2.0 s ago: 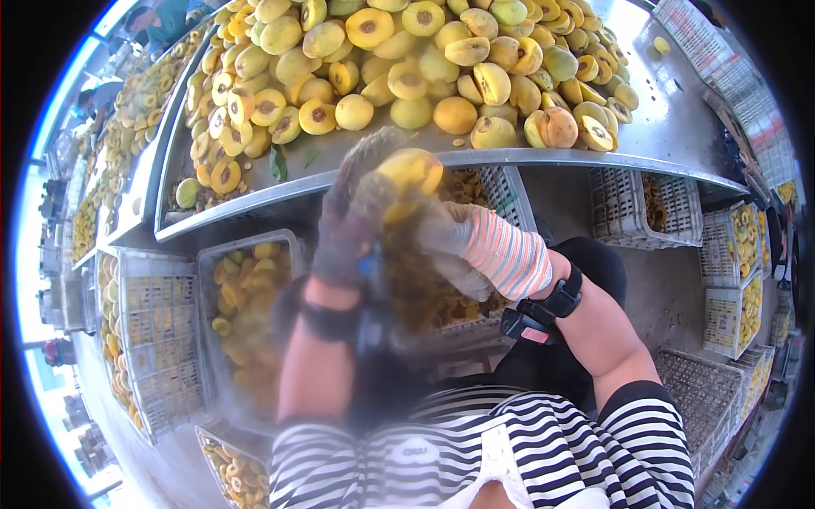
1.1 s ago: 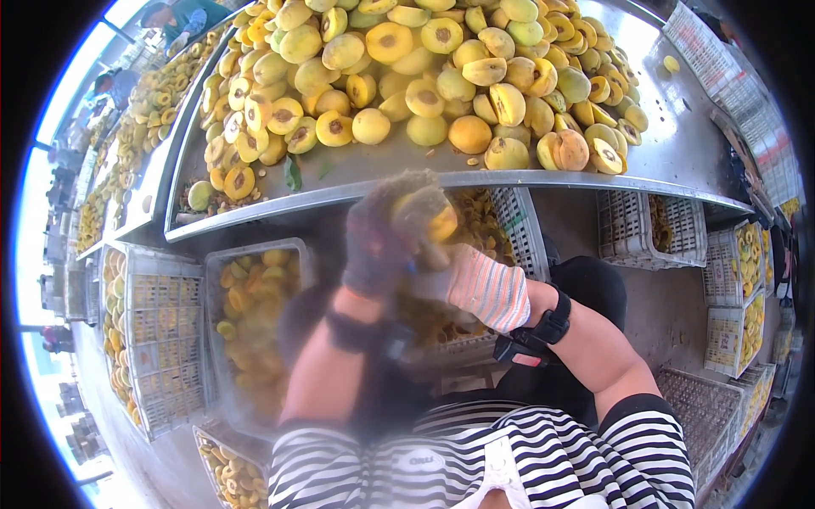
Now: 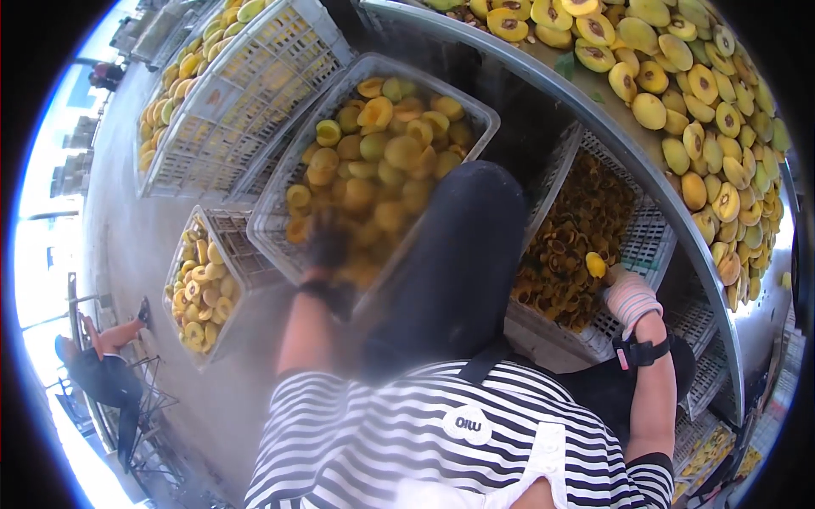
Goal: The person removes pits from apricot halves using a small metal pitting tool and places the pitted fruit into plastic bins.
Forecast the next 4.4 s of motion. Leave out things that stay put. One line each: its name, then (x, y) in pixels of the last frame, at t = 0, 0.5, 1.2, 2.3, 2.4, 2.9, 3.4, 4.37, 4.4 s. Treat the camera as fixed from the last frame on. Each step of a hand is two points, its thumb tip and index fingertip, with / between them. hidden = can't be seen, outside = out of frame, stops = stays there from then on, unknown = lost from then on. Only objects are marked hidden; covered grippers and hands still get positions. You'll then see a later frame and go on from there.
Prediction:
small metal pitting tool: (602, 270) (604, 255) (625, 284) (706, 220) (685, 200) (646, 208) (672, 229) (676, 256) (665, 255)
yellow-orange apricot half: (507, 24) (507, 24) hidden (691, 185) (691, 171) (707, 202) (707, 208) (675, 178) (665, 171)
left hand: (334, 225)/(331, 209) (596, 211)/(608, 164) (517, 33)/(508, 11) (678, 156)/(684, 151) (670, 147)/(681, 139) (695, 174)/(695, 161) (682, 195)/(701, 169) (655, 172)/(661, 141) (645, 160)/(646, 129)
right hand: (610, 286)/(613, 277) (611, 271)/(615, 261) (630, 299)/(633, 296) (691, 216)/(698, 212) (671, 219)/(682, 215) (630, 237)/(641, 209) (652, 251)/(645, 247) (652, 293)/(655, 293) (648, 295)/(652, 294)

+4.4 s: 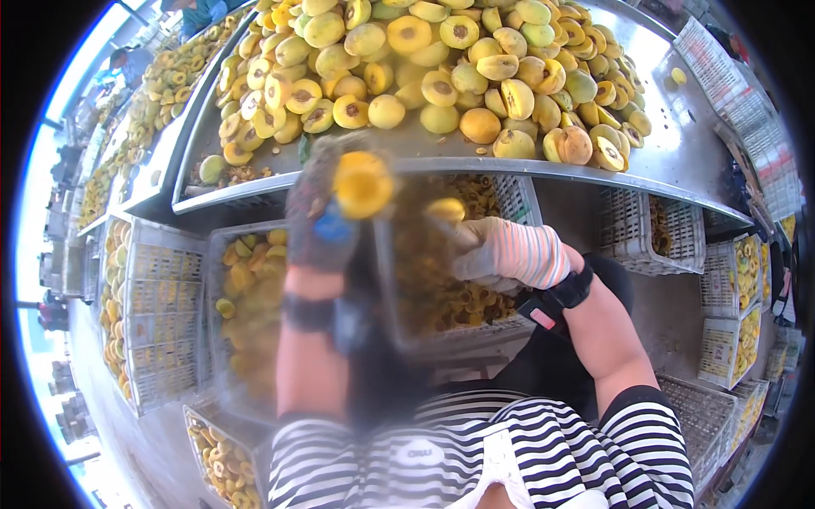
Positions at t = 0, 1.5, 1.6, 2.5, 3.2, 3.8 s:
small metal pitting tool: (455, 228) (476, 162) (471, 169) (441, 191) (432, 204) (441, 235)
yellow apricot half: hidden (414, 143) (412, 146) (414, 178) (425, 171) (437, 199)
left hand: (358, 185)/(353, 153) (410, 151)/(419, 114) (409, 146)/(419, 114) (390, 155)/(407, 133) (419, 161)/(412, 133) (424, 190)/(431, 156)
right hand: (462, 276)/(473, 267) (469, 188)/(462, 176) (472, 197)/(468, 180) (435, 212)/(446, 199) (426, 235)/(420, 232) (451, 271)/(448, 270)

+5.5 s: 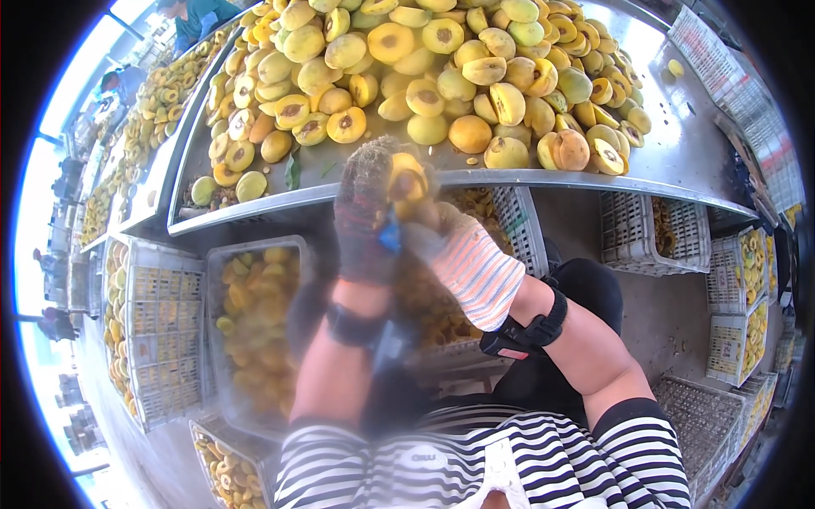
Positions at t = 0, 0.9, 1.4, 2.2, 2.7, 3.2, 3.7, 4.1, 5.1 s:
small metal pitting tool: (422, 209) (419, 228) (420, 235) (461, 260) (469, 263) (483, 199) (474, 158) (450, 175) (425, 217)
yellow-orange apricot half: (405, 182) (413, 192) (418, 202) (410, 235) hidden hidden hidden hidden hidden
yellow-orange apricot half: (346, 125) (346, 125) (346, 125) (346, 125) (346, 125) (358, 131) (413, 191) (417, 204) (400, 199)
left hand: (389, 186)/(396, 146) (387, 178)/(399, 155) (411, 197)/(422, 167) (381, 246)/(381, 196) (346, 169)/(330, 142) (370, 148)/(364, 117) (413, 217)/(389, 165) (418, 197)/(414, 163) (412, 214)/(391, 171)
right hand: (408, 243)/(402, 225) (408, 250)/(413, 266) (404, 272)/(414, 287) (463, 309)/(456, 309) (473, 305)/(506, 287) (466, 239)/(484, 238) (431, 210)/(429, 179) (440, 208)/(446, 180) (431, 263)/(414, 237)

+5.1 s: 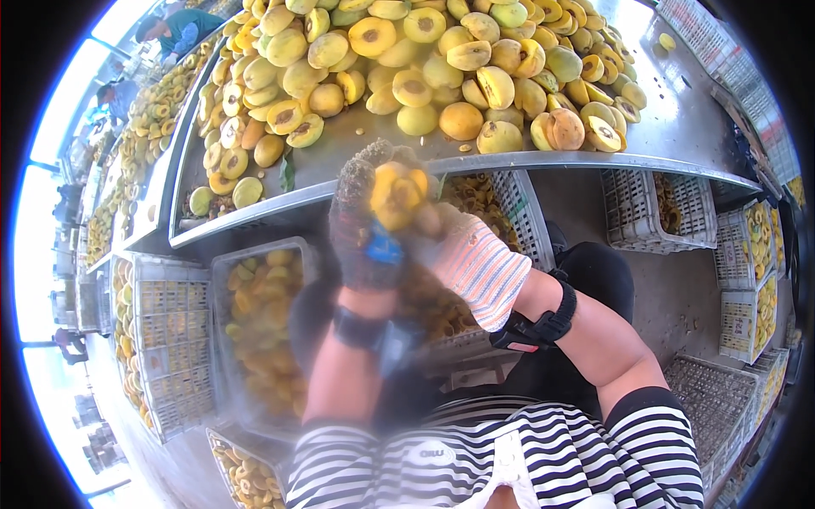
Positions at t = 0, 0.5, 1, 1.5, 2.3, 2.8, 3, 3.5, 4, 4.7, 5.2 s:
small metal pitting tool: (422, 210) (422, 223) (408, 224) (407, 264) (427, 247) (448, 260) (429, 244) (418, 255) (418, 183) (429, 185) (415, 196)
yellow-orange apricot half: (397, 193) (406, 197) (410, 192) (416, 235) hidden hidden hidden hidden hidden hidden hidden
greenish-yellow apricot half: (247, 192) (247, 192) (247, 192) (247, 192) (247, 192) (245, 192) (253, 191) (257, 179) (387, 154) (387, 165) (392, 175)
left hand: (406, 209)/(381, 168) (386, 189)/(386, 161) (386, 192)/(392, 151) (417, 216)/(429, 211) (348, 257)/(338, 220) (264, 193)/(247, 177) (254, 183)/(239, 169) (269, 186)/(254, 165) (359, 177)/(351, 142) (394, 199)/(373, 163) (355, 165)/(387, 145)
right hand: (432, 256)/(412, 231) (424, 272)/(405, 246) (398, 258)/(407, 273) (412, 320)/(420, 314) (440, 288)/(450, 267) (457, 275)/(464, 250) (439, 265)/(448, 238) (430, 275)/(440, 251) (423, 232)/(410, 204) (443, 220)/(428, 200) (416, 231)/(395, 214)

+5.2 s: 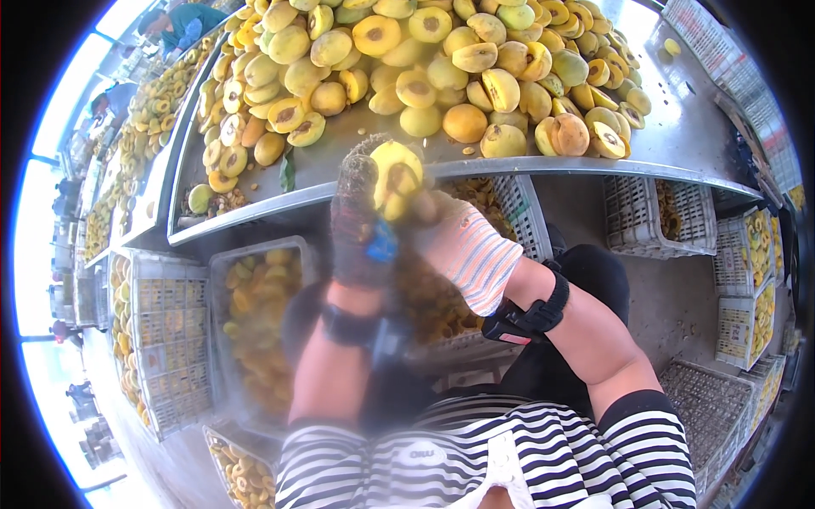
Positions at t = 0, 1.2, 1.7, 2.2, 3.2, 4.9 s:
small metal pitting tool: (416, 199) (436, 256) (446, 257) (440, 206) (433, 217) (443, 269)
greenish-yellow apricot half: (395, 178) (373, 204) hidden hidden hidden hidden
greenish-yellow apricot half: (306, 130) (306, 130) (306, 130) (320, 134) (414, 204) (318, 242)
left hand: (357, 167)/(390, 146) (373, 208)/(333, 161) (237, 206)/(227, 188) (325, 156)/(323, 130) (390, 187)/(393, 154) (269, 231)/(306, 193)
right hand: (417, 233)/(396, 216) (439, 310)/(449, 294) (442, 295)/(462, 271) (440, 241)/(455, 232) (442, 253)/(442, 239) (453, 315)/(466, 298)

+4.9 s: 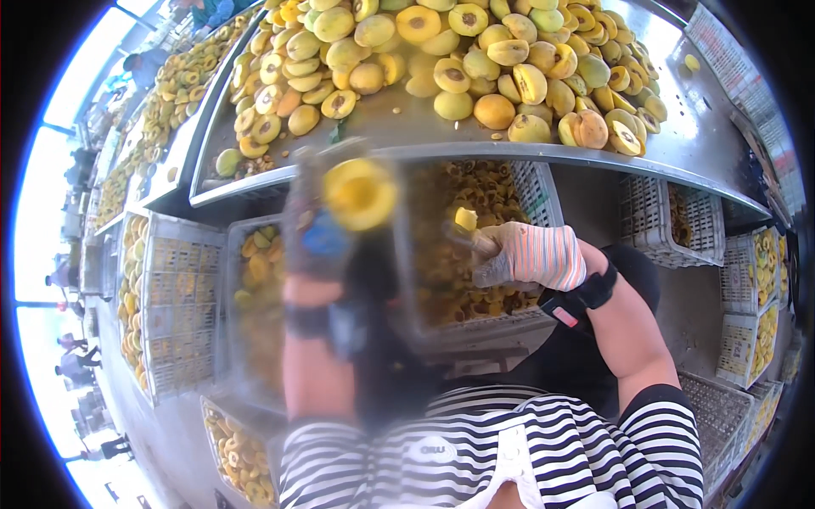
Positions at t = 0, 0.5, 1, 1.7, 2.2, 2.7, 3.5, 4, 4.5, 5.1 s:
small metal pitting tool: (470, 238) (478, 231) (501, 125) (440, 172) (456, 176) (476, 168) (495, 195) (513, 214) (473, 230) (472, 233)
yellow apricot half: (339, 104) (340, 101) (417, 132) (401, 155) (426, 154) (452, 149) (458, 182) (476, 195) hidden hidden
left hand: (314, 177)/(351, 149) (346, 110)/(325, 91) (405, 158)/(420, 126) (366, 136)/(397, 119) (385, 144)/(409, 128) (418, 138)/(431, 133) (428, 158)/(439, 163) (466, 195)/(474, 188) (265, 214)/(240, 198) (328, 133)/(311, 119)
right hand: (476, 283)/(489, 269) (480, 260)/(495, 243) (481, 159)/(484, 152) (429, 207)/(443, 183) (443, 201)/(444, 181) (459, 200)/(452, 179) (480, 225)/(497, 197) (497, 250)/(507, 234) (479, 258)/(493, 235) (489, 243)/(496, 229)

